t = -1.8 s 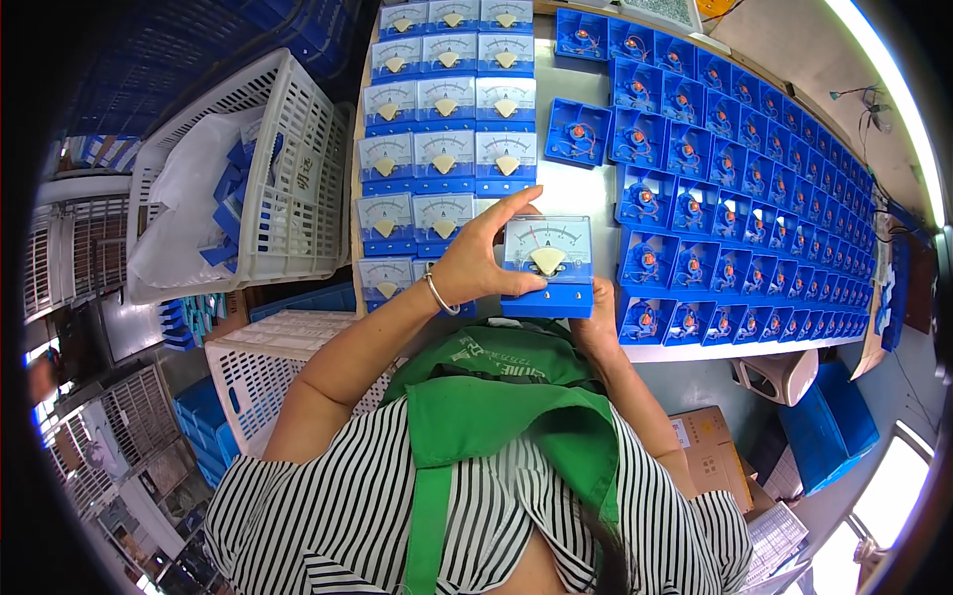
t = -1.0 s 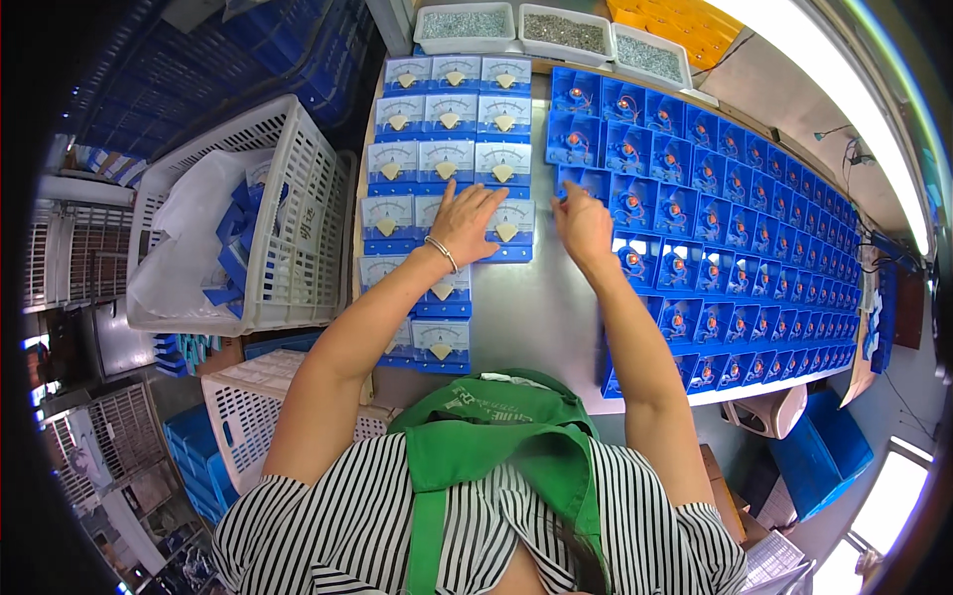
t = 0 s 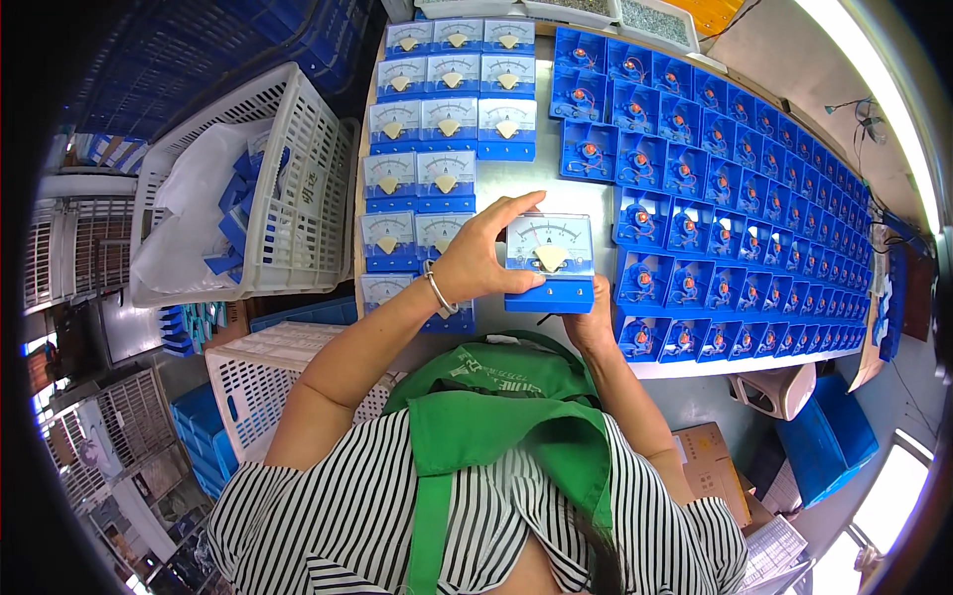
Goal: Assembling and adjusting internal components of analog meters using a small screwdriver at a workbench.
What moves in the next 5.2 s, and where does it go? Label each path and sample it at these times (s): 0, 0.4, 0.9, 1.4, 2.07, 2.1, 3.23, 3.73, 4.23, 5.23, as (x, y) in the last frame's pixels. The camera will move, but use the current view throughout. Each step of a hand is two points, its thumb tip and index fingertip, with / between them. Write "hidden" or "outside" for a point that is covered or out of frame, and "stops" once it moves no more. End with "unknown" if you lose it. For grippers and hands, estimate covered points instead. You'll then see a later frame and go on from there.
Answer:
blue analog meter: (549, 262) (536, 248) (537, 257) (534, 260) (531, 264) (531, 263) (547, 267) (547, 271) (549, 279) (589, 203)
small red-handled screwdriver: (548, 317) (588, 277) (603, 258) (573, 281) (584, 270) (583, 270) hidden hidden hidden hidden
right hand: (552, 283)/(549, 277) (568, 277)/(569, 260) (589, 258)/(610, 232) (567, 295)/(572, 257) (558, 272)/(592, 255) (558, 272)/(590, 254) (566, 286)/(564, 287) (554, 292)/(550, 290) (554, 299)/(550, 295) (561, 229)/(569, 228)

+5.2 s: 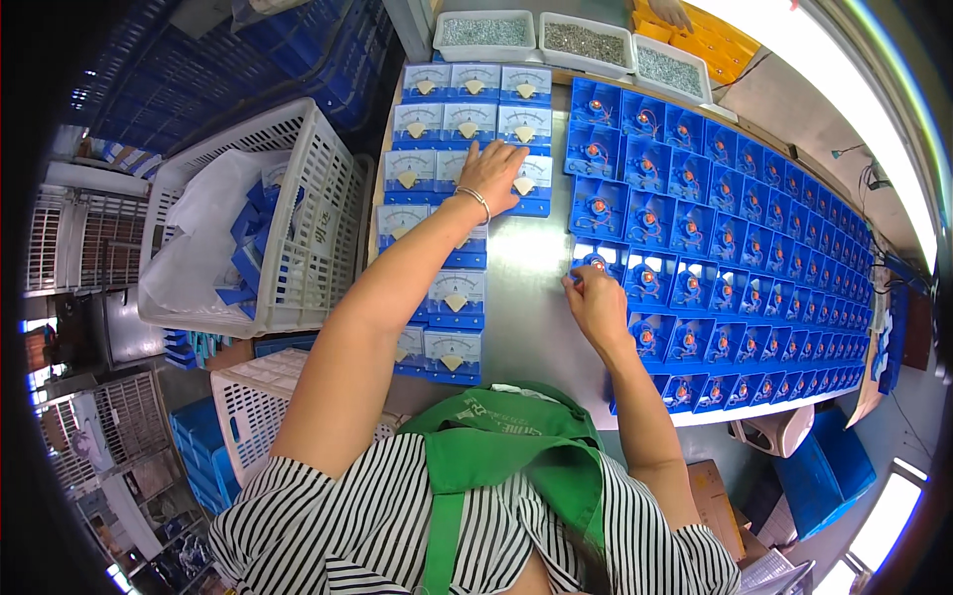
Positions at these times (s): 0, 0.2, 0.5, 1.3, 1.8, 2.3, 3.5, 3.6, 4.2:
blue analog meter: (523, 184) (546, 226) (564, 319) (559, 336) (555, 332) (554, 329) (540, 332) (540, 333) (543, 339)
small red-handled screwdriver: hidden (601, 325) (562, 371) (554, 378) (558, 375) (617, 334) (590, 335) (591, 334) (597, 339)
left hand: (513, 193)/(524, 149) (532, 241)/(542, 185) (550, 333)/(567, 244) (547, 345)/(564, 255) (542, 341)/(558, 252) (541, 331)/(557, 256) (534, 338)/(549, 261) stops
right hand: (568, 284)/(576, 283) (573, 302)/(568, 303) (565, 324)/(561, 325) (559, 341)/(559, 337) (558, 337)/(556, 333) (612, 334)/(632, 310) (555, 332)/(597, 322) (558, 333)/(598, 321) (583, 335)/(601, 324)

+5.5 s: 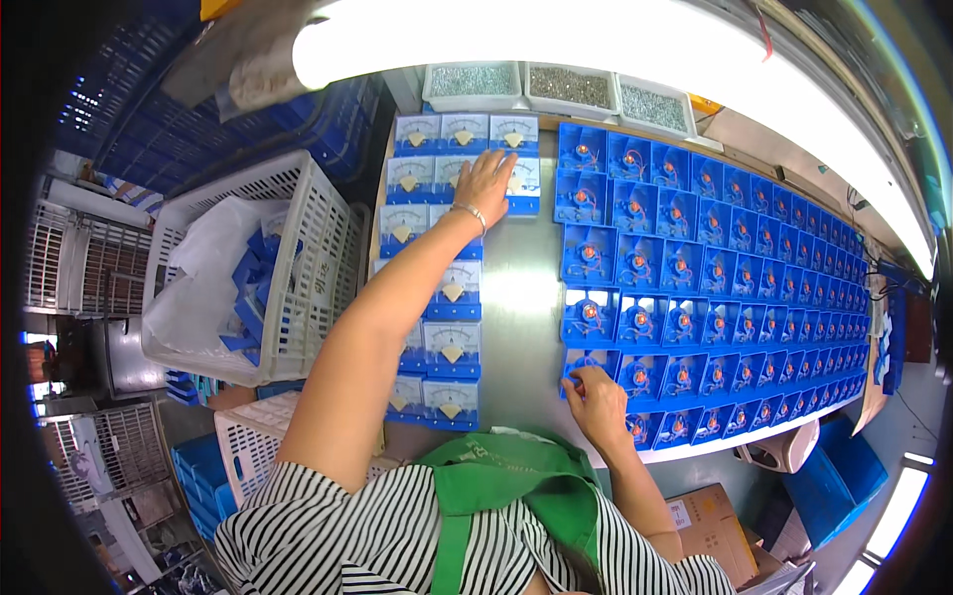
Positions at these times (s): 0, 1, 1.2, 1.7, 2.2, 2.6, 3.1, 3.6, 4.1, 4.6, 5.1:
blue analog meter: (590, 372) (585, 391) stops
blue analog meter: (514, 184) (546, 388) (549, 392) (536, 372) (542, 384) (534, 387) (534, 388) (529, 384) (538, 382) (547, 380) (550, 387)
small red-handled screwdriver: hidden (556, 422) (556, 425) (589, 371) (605, 382) (573, 400) (579, 400) (570, 400) (590, 388) (576, 428) (579, 433)
left hand: (505, 202)/(515, 161) (531, 395)/(543, 313) (532, 399)/(546, 317) (525, 381)/(534, 305) (531, 393)/(544, 320) (525, 394)/(538, 322) stops
right hand: (566, 384)/(574, 380) (552, 386)/(547, 379) (550, 389)/(547, 373) (572, 378)/(573, 361) (596, 384)/(612, 357) (575, 407)/(577, 387) (557, 399)/(583, 383) (555, 404)/(563, 382) (575, 389)/(587, 371) (566, 392)/(562, 390) (551, 394)/(547, 386)

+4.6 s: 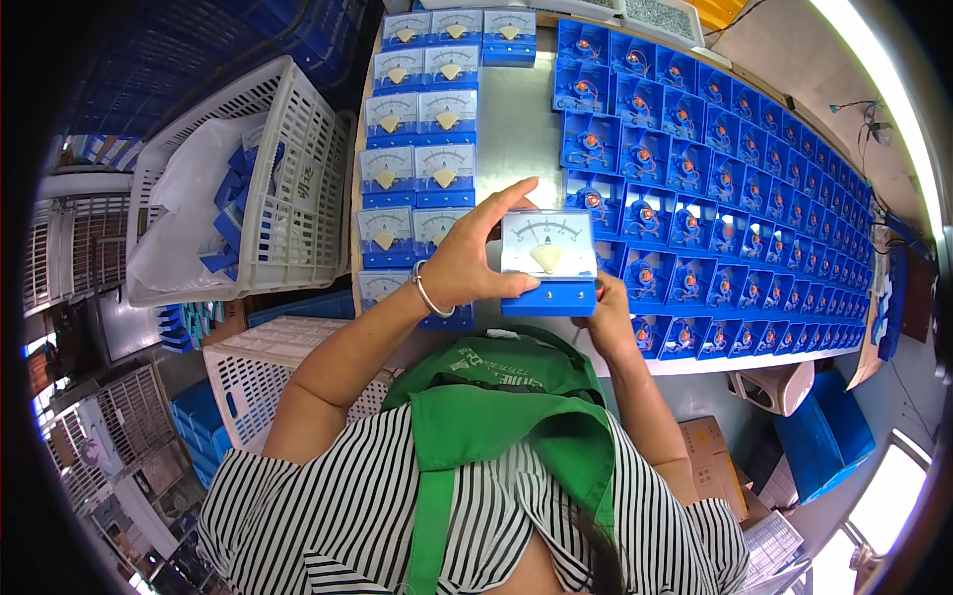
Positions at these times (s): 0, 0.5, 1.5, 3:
blue analog meter: (548, 262) (552, 271) (551, 288) (592, 330)
blue analog meter: (509, 36) (509, 36) (509, 36) (546, 136)
small red-handled screwdriver: (579, 327) (583, 333) (591, 345) (592, 250)
left hand: (528, 286)/(531, 183) (536, 294)/(541, 192) (535, 313)/(544, 222) (520, 165)/(531, 104)
right hand: (568, 287)/(564, 284) (552, 288)/(547, 278) (594, 297)/(584, 293) (570, 250)/(561, 244)

